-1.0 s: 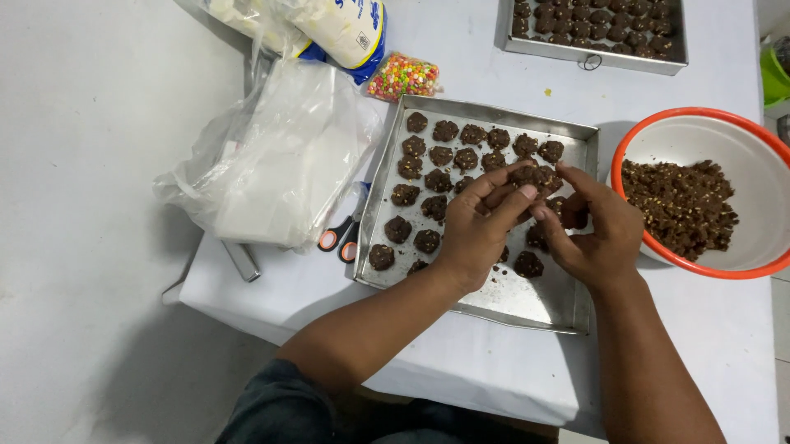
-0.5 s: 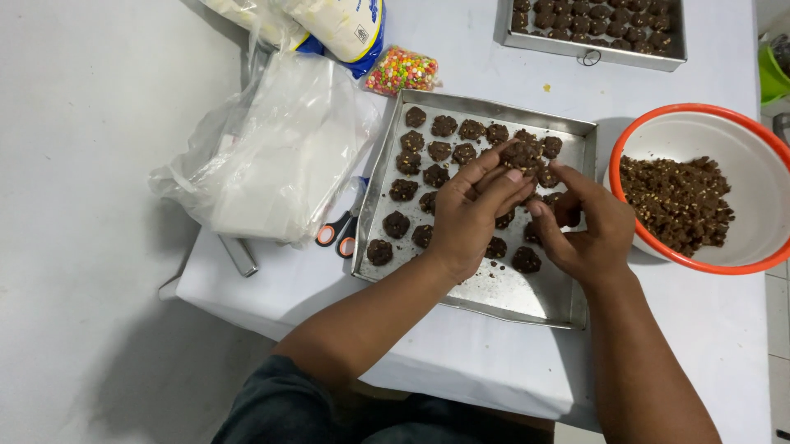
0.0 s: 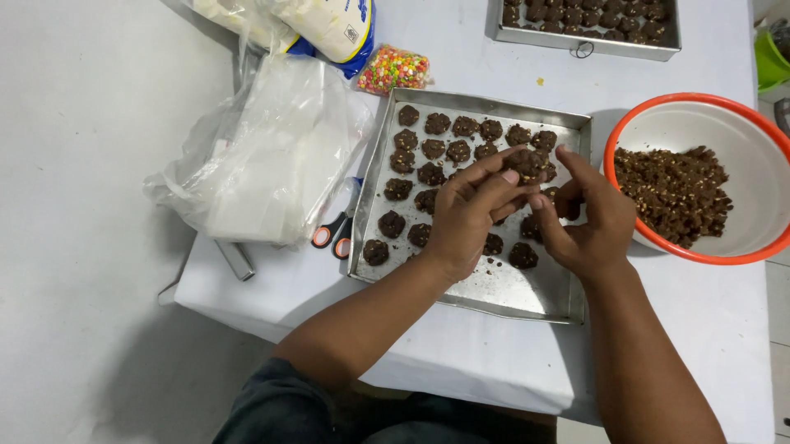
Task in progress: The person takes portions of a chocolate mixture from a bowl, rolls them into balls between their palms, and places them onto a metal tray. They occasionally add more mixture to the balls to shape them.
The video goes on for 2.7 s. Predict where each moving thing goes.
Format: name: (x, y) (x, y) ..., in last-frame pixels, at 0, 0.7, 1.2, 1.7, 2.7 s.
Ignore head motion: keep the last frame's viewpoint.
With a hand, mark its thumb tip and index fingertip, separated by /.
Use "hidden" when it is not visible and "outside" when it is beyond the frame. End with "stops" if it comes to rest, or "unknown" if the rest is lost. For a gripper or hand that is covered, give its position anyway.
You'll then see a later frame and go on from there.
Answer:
left hand: (519, 171)/(523, 147) (536, 180)/(529, 150) (543, 178)/(537, 161) (526, 177)/(528, 165) (524, 179)/(528, 154)
right hand: (540, 195)/(562, 150) (530, 195)/(555, 156) (535, 189)/(558, 155) (597, 175)/(621, 144) (566, 182)/(562, 156)

